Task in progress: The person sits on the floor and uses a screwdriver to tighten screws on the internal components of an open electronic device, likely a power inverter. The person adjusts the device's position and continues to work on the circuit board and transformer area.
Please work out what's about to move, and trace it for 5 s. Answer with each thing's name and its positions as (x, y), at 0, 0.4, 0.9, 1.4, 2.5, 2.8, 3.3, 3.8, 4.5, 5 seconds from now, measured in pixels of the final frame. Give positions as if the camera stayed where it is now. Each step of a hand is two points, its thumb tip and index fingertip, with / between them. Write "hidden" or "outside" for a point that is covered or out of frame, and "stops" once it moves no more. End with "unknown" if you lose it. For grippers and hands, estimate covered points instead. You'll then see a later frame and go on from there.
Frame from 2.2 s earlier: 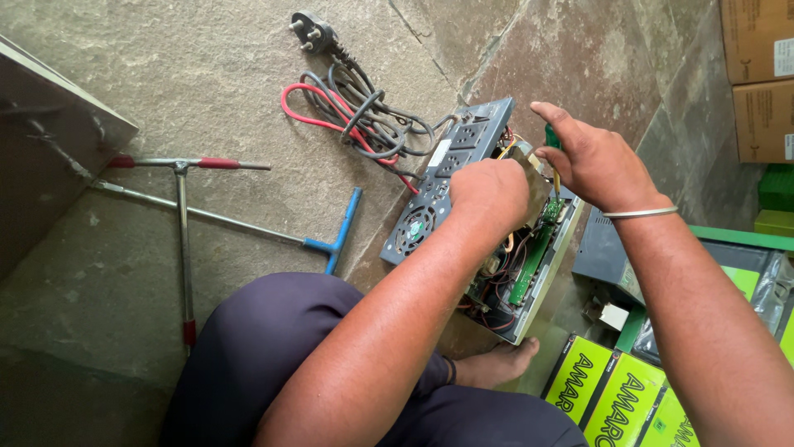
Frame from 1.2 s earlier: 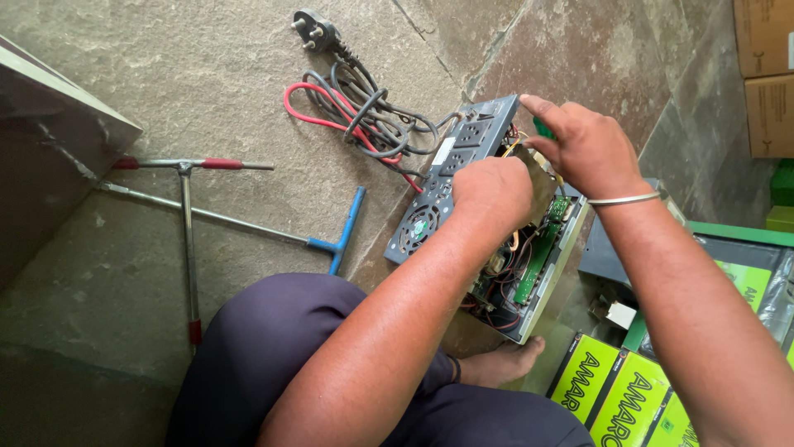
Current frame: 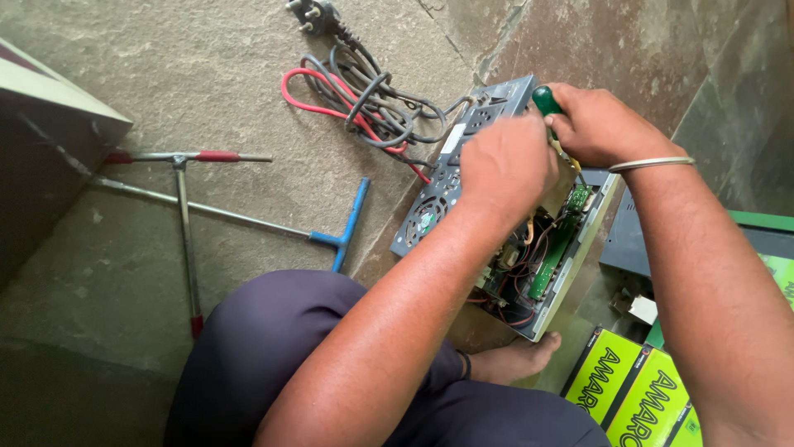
green-handled screwdriver: (557, 130) (558, 126) (562, 130) (562, 131) (547, 99) (544, 96) (575, 143) (566, 155) (560, 160) (559, 161)
left hand: (545, 151)/(531, 137) (521, 139)/(531, 67) (527, 143)/(541, 68) (527, 154)/(541, 71) (516, 128)/(538, 66) (520, 132)/(537, 67) (562, 117)/(567, 95) (556, 105)/(542, 107) stops
right hand: (547, 119)/(545, 103) (544, 113)/(552, 98) (544, 114)/(554, 90) (550, 111)/(548, 90) (546, 103)/(543, 94) (545, 103)/(547, 85) (575, 118)/(574, 93) (567, 130)/(564, 100) (565, 137)/(558, 109) (565, 135)/(559, 110)

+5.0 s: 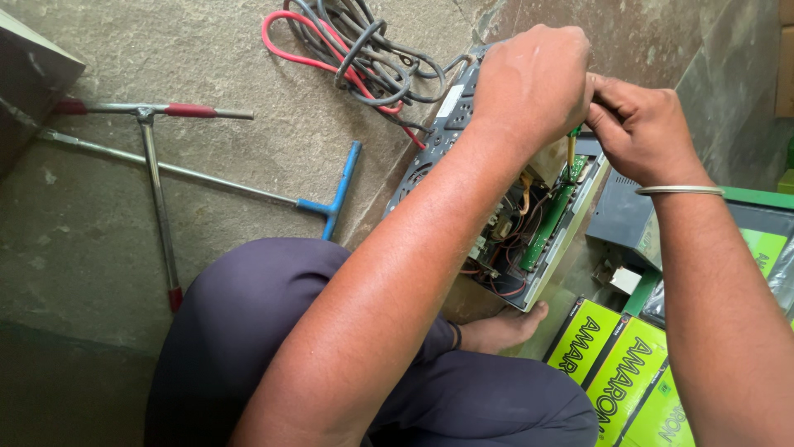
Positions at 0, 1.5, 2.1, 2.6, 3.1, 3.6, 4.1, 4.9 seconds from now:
green-handled screwdriver: (573, 132) (568, 137) (565, 139) (561, 141) (560, 151) hidden hidden (553, 143)
left hand: (572, 70)/(562, 68) (566, 87)/(562, 69) (564, 72)/(562, 63) (553, 78)/(552, 72) (560, 76)/(559, 71) unknown
right hand: (582, 104)/(578, 77) (572, 120)/(564, 95) (566, 119)/(563, 103) (564, 123)/(564, 103) (558, 119)/(567, 114) (560, 124)/(568, 107) (554, 124)/(568, 115) (554, 119)/(561, 114)

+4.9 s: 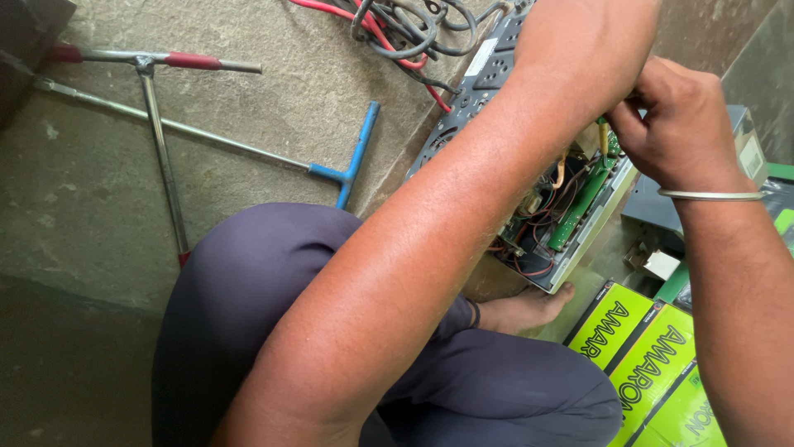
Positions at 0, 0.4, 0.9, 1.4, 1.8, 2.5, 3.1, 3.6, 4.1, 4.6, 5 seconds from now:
green-handled screwdriver: (603, 122) (603, 121) (599, 120) (600, 121) (593, 122) (597, 108) (601, 97) (564, 158) (563, 172) stops
left hand: (626, 30)/(620, 23) (623, 32)/(617, 25) (609, 32)/(605, 26) (610, 28)/(607, 21) (604, 30)/(603, 24) (613, 28)/(611, 19) (610, 25)/(616, 14) (605, 37)/(611, 25) (596, 44)/(603, 26) (590, 61)/(592, 45) (593, 49)/(589, 42)
right hand: (608, 94)/(618, 88) (604, 93)/(616, 89) (605, 97)/(606, 88) (601, 96)/(606, 85) (592, 104)/(611, 91) (588, 95)/(623, 91) (584, 88)/(614, 86) (563, 131)/(574, 123) (554, 143)/(565, 122) (560, 158)/(558, 136) (557, 160)/(552, 142)

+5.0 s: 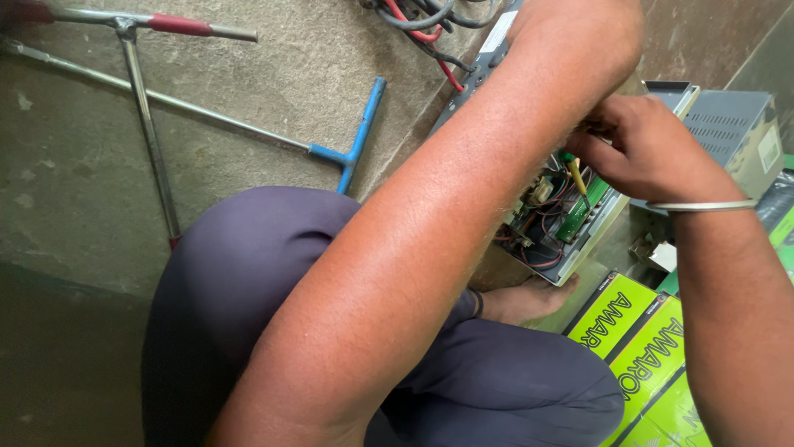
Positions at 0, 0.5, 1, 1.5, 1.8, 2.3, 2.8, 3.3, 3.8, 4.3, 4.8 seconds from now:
green-handled screwdriver: (569, 159) (564, 158) (555, 177) (546, 197) (546, 198) (545, 198) (542, 198) (544, 200) (591, 230) (647, 265) (715, 307)
left hand: (616, 23)/(611, 15) (620, 29)/(617, 8) (616, 80)/(618, 63) (615, 83)/(615, 74) (611, 80)/(610, 74) (610, 78)/(606, 77) (600, 88)/(603, 84) (601, 86)/(606, 80) (604, 99)/(603, 87) (611, 105)/(601, 90) (570, 129)/(560, 96)
right hand: (570, 144)/(565, 123) (564, 128)/(571, 113) (546, 126)/(559, 114) (545, 162)/(547, 139) (534, 164)/(538, 132) (536, 173)/(530, 137) (547, 182)/(529, 153) (539, 180)/(539, 177) (532, 168)/(545, 143) (525, 168)/(545, 139) (758, 332)/outside

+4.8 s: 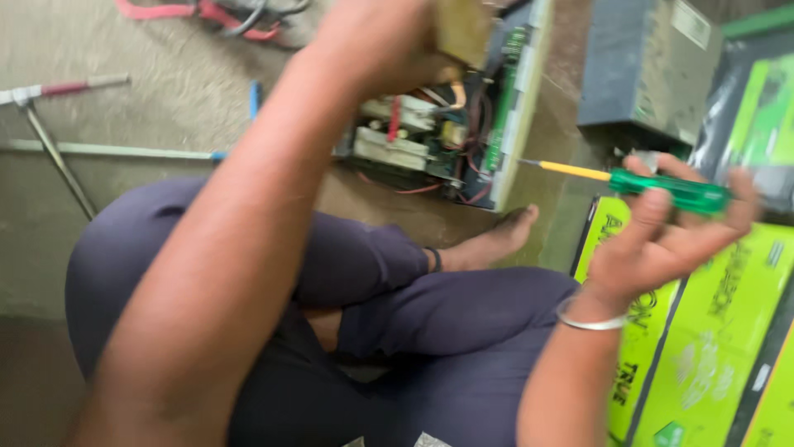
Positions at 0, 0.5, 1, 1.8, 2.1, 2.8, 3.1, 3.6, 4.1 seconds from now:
green-handled screwdriver: (620, 180) (712, 244) (712, 254) (706, 247) (705, 250) (737, 203) (718, 200) (714, 199) (695, 176)
open power inverter: (440, 99) (489, 124) (461, 115) stops
left hand: (437, 78)/(420, 55) (419, 128)/(405, 93) (390, 122)/(371, 95) (401, 116)/(375, 85) (402, 118)/(375, 83) (398, 137)/(367, 89) (402, 140)/(373, 94) (404, 144)/(370, 96) (407, 145)/(373, 92)
right hand: (659, 186)/(730, 175) (727, 235)/(783, 210) (713, 242)/(764, 219) (689, 237)/(759, 212) (693, 235)/(758, 213) (746, 182)/outside (715, 186)/(783, 160) (711, 184)/(774, 159) (694, 156)/(759, 129)

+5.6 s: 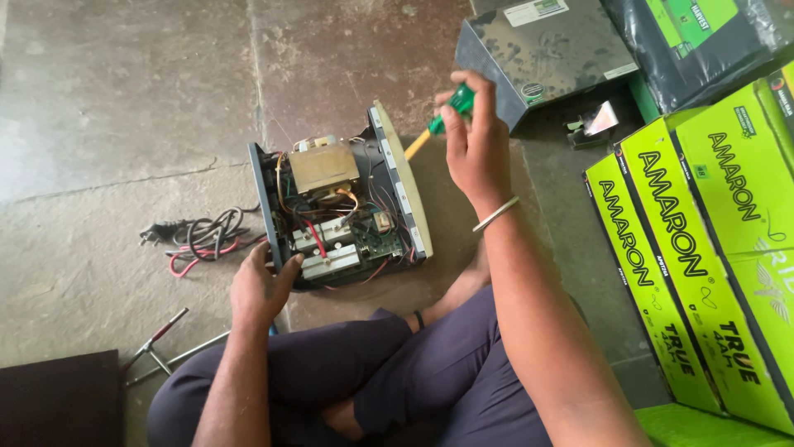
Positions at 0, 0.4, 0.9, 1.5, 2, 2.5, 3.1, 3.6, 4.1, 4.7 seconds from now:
green-handled screwdriver: (434, 127) (417, 123) (403, 126) (396, 103) (402, 95) (397, 80) (383, 78) (375, 83) (368, 87) (482, 147)
open power inverter: (339, 201) (341, 198) (340, 198) (340, 197) (338, 193) (340, 197) (339, 196) (336, 194) (346, 202) (352, 212)
left hand: (299, 259)/(272, 243) (302, 256)/(273, 241) (304, 257)/(272, 245) (304, 255)/(271, 241) (302, 253)/(271, 240) (303, 251)/(270, 237) (304, 250)/(271, 237) (302, 248)/(270, 233) (285, 242)/(278, 239) (255, 247)/(262, 239)
right hand: (447, 101)/(456, 73) (428, 103)/(437, 78) (407, 113)/(400, 81) (387, 78)/(384, 48) (396, 60)/(409, 48) (399, 63)/(404, 48) (386, 57)/(393, 59) unknown

